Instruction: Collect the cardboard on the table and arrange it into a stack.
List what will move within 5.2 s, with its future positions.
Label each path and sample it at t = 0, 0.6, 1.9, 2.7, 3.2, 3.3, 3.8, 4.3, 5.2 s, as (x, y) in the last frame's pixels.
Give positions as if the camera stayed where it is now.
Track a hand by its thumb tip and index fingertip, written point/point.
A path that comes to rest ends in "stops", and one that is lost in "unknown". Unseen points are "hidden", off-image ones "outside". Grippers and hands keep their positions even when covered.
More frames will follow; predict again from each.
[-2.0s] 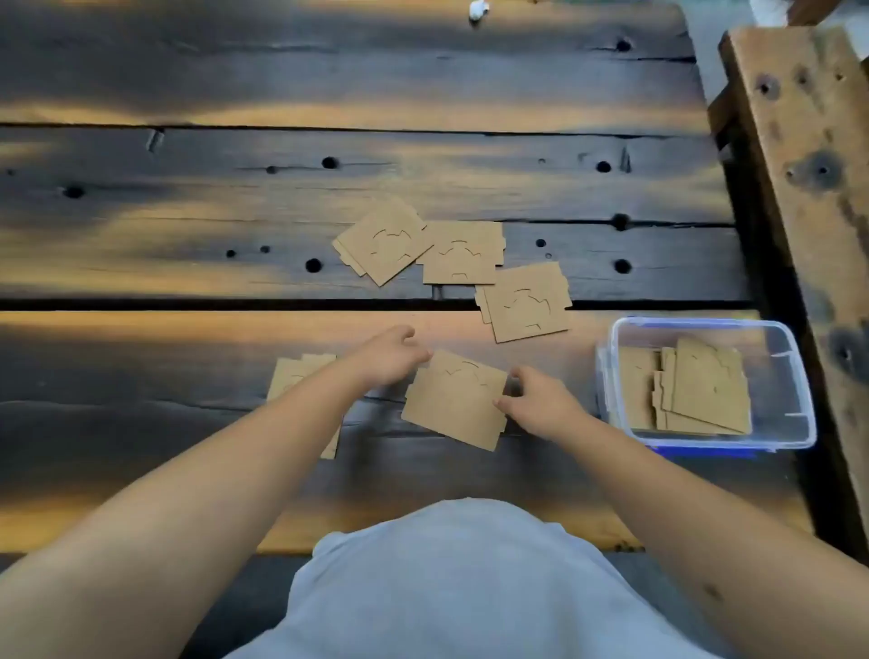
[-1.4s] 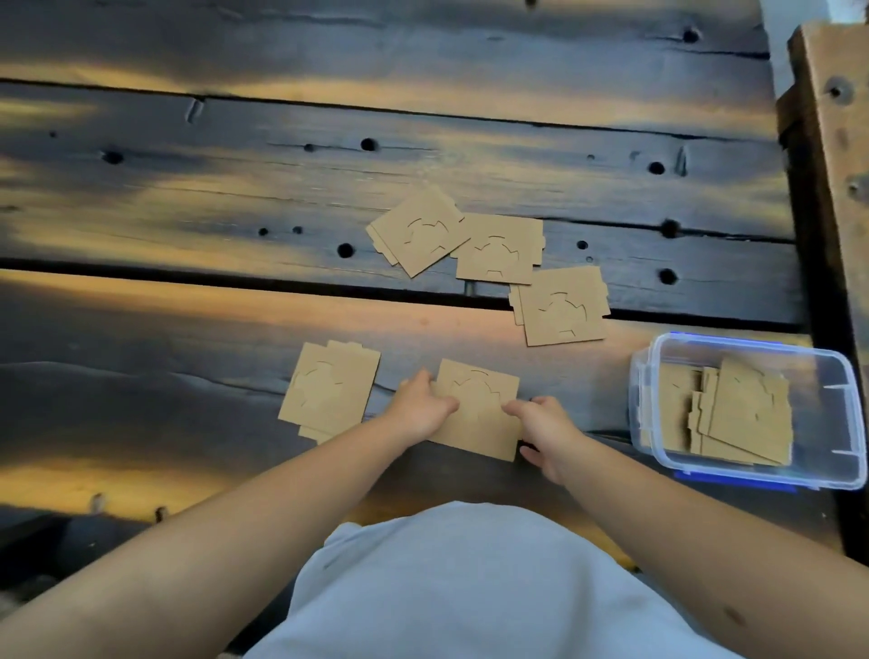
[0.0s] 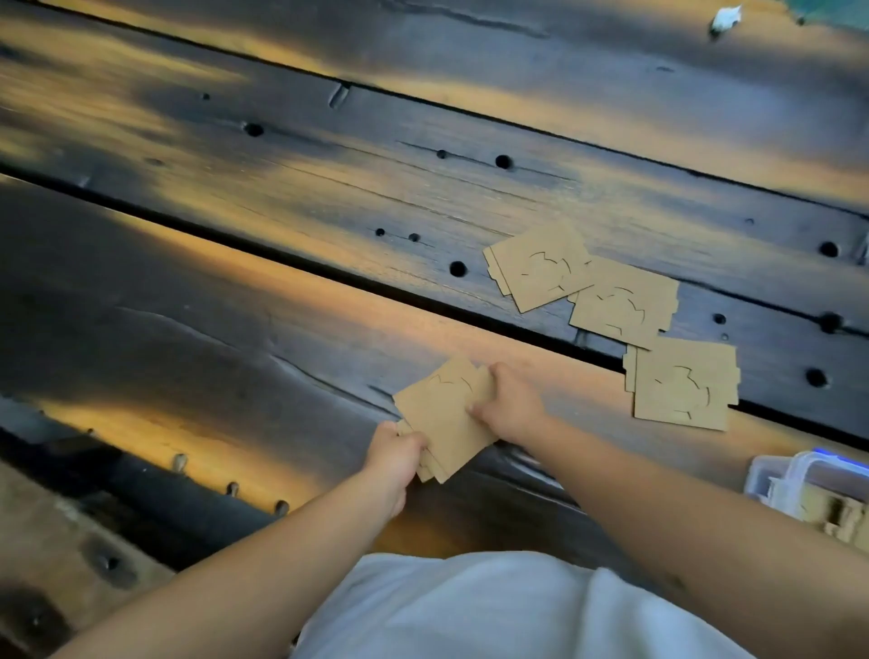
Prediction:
brown die-cut cardboard piece: (447, 414) (621, 393) (639, 365) (591, 316) (588, 383) (586, 403) (568, 433) (555, 339) (579, 390)
brown die-cut cardboard piece: (683, 383) (683, 383) (622, 400) hidden hidden hidden hidden hidden hidden
brown die-cut cardboard piece: (540, 265) (540, 265) (540, 265) (540, 265) (550, 317) (553, 332) (557, 358) hidden hidden
left hand: (422, 438)/(418, 430) (603, 370)/(586, 355) (617, 367)/(600, 340) (589, 324)/(548, 325) (565, 391)/(558, 381) (562, 409)/(561, 400) (535, 442)/(531, 424) (530, 353)/(519, 334) (547, 393)/(549, 327)
right hand: (464, 402)/(486, 373) (631, 411)/(643, 409) (653, 375)/(686, 376) (604, 321)/(634, 309) (598, 391)/(622, 376) (595, 412)/(620, 396) (577, 455)/(591, 429) (561, 360)/(588, 347) (589, 410)/(633, 355)

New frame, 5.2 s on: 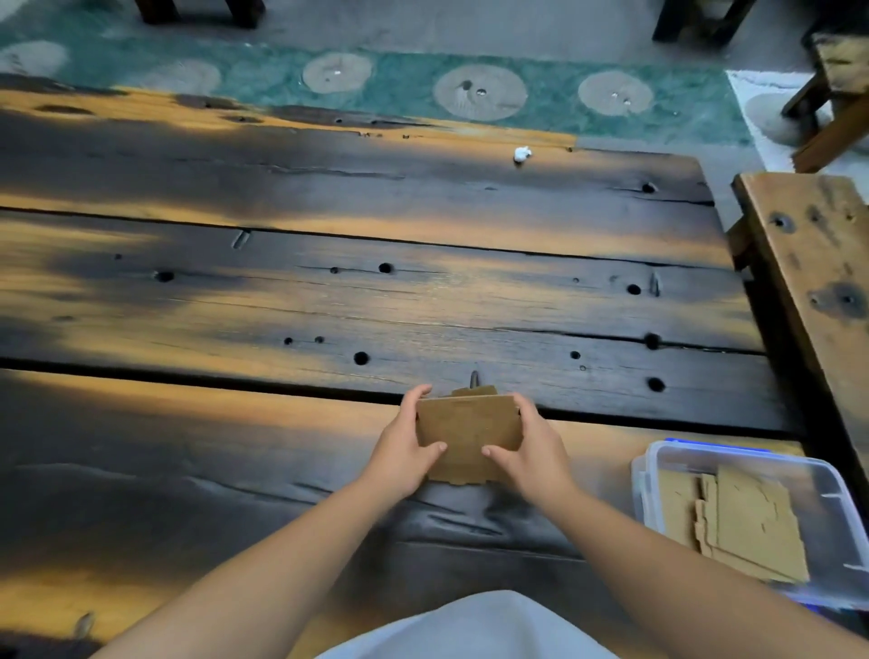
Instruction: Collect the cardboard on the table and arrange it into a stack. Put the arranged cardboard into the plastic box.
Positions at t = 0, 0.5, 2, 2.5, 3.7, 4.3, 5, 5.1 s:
brown die-cut cardboard piece: (468, 435) (487, 496) (484, 524) (494, 520) (491, 529) (490, 527) (500, 517) (500, 515)
left hand: (444, 445)/(430, 388) (454, 506)/(452, 479) (472, 507)/(472, 504) (472, 503)/(473, 503) (468, 528)/(474, 516) (467, 527)/(471, 514) (468, 523)/(471, 507) (469, 523)/(470, 503)
right hand: (480, 450)/(502, 395) (512, 517)/(524, 470) (490, 502)/(488, 494) (644, 464)/(647, 435) (511, 544)/(524, 495) (530, 536)/(519, 514) (571, 529)/(570, 509) (564, 503)/(565, 484)

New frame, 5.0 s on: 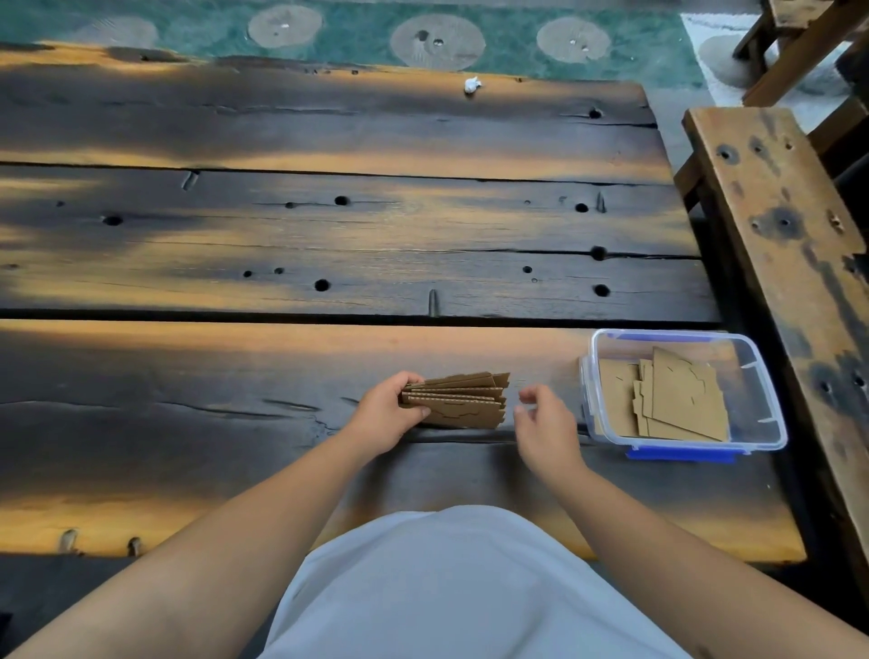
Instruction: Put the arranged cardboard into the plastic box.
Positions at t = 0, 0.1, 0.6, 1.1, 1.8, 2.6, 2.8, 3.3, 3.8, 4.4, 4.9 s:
left hand: (428, 412)/(428, 395) (429, 412)/(427, 392) (435, 387)/(432, 387) (436, 386)/(434, 391) (432, 377)/(425, 389) (442, 409)/(421, 381) (434, 420)/(414, 369) (439, 407)/(433, 381) (440, 392)/(441, 387) (439, 395)/(444, 392) (439, 397)/(421, 356)
right hand: (520, 406)/(519, 391) (510, 377)/(512, 364) (467, 378)/(465, 381) (542, 343)/(535, 339) (521, 378)/(514, 373) (503, 436)/(489, 389) (491, 426)/(498, 368) (505, 408)/(505, 379) (528, 383)/(527, 385) (568, 341)/(570, 319) (537, 382)/(532, 371)

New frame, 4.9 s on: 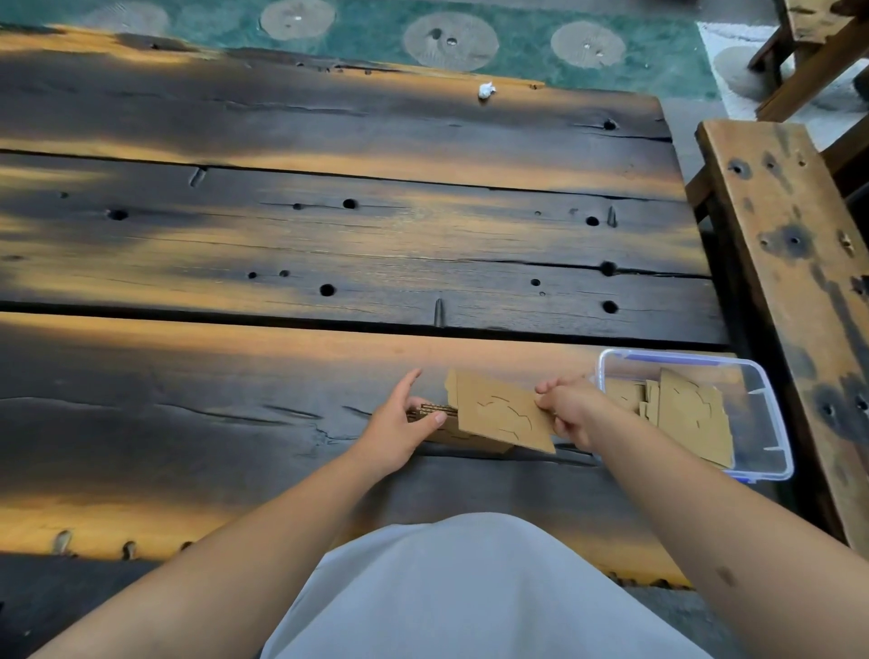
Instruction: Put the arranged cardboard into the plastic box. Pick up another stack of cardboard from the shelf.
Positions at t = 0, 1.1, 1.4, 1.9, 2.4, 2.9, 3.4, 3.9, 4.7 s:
brown die-cut cardboard piece: (462, 429) (464, 439) (462, 422) (525, 397) (689, 421) (691, 419) (693, 420) (709, 426) (709, 426)
left hand: (443, 414)/(425, 370) (443, 449)/(435, 410) (437, 430)/(431, 422) (494, 389)/(479, 362) (639, 413)/(641, 378) (666, 420)/(662, 392) (662, 413)/(651, 372) (619, 396)/(594, 321) (556, 399)/(534, 279)
right hand: (541, 401)/(537, 390) (484, 474)/(495, 418) (494, 431)/(505, 431) (558, 407)/(560, 389) (723, 432)/(735, 399) (725, 426)/(724, 405) (699, 420)/(719, 395) (668, 412)/(686, 351) (586, 434)/(633, 313)

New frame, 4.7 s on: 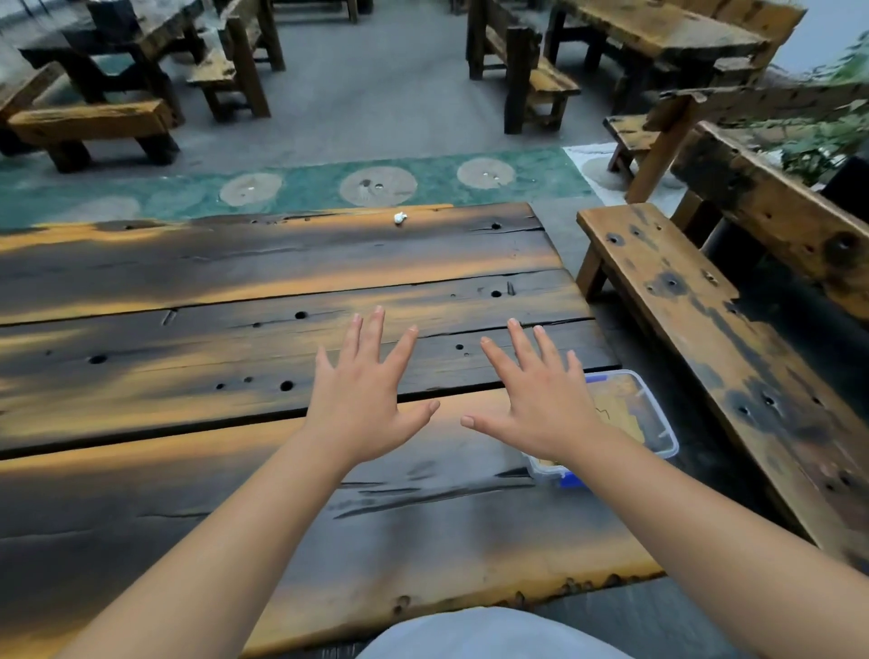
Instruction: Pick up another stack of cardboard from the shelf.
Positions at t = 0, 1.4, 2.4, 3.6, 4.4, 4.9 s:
left hand: (437, 396)/(410, 323) outside unknown
right hand: (461, 415)/(485, 335) outside unknown

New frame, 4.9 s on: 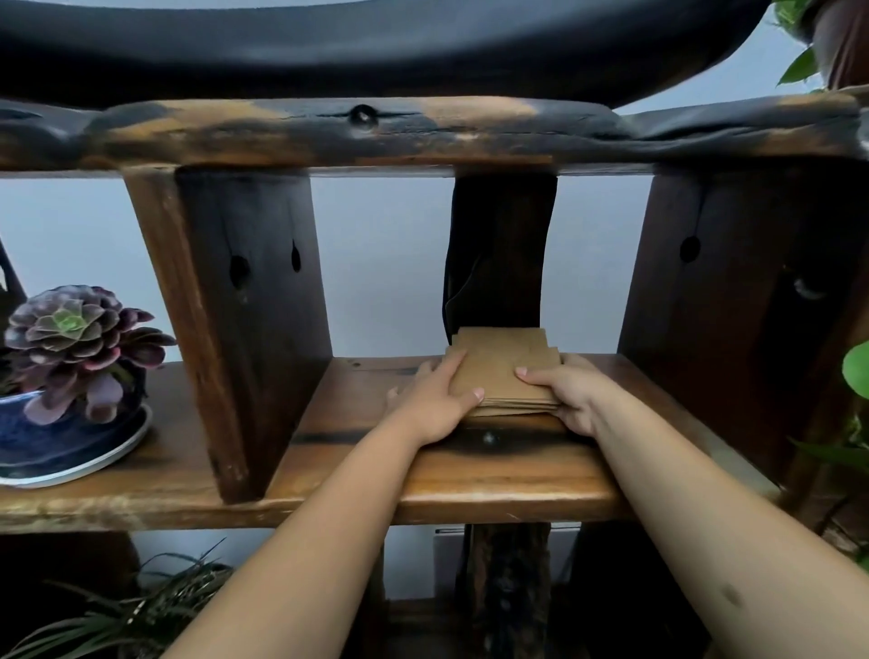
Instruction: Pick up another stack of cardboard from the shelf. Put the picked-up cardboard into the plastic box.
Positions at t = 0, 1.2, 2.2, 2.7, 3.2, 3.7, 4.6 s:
stack of brown cardboard: (504, 370) (485, 363) (512, 422) (506, 647) outside hidden hidden
left hand: (483, 386)/(464, 343) (465, 377)/(434, 342) (467, 438)/(437, 385) outside/(402, 616) outside unknown
right hand: (512, 376)/(524, 365) (501, 378)/(531, 334) (545, 447)/(574, 387) outside/(590, 586) outside unknown

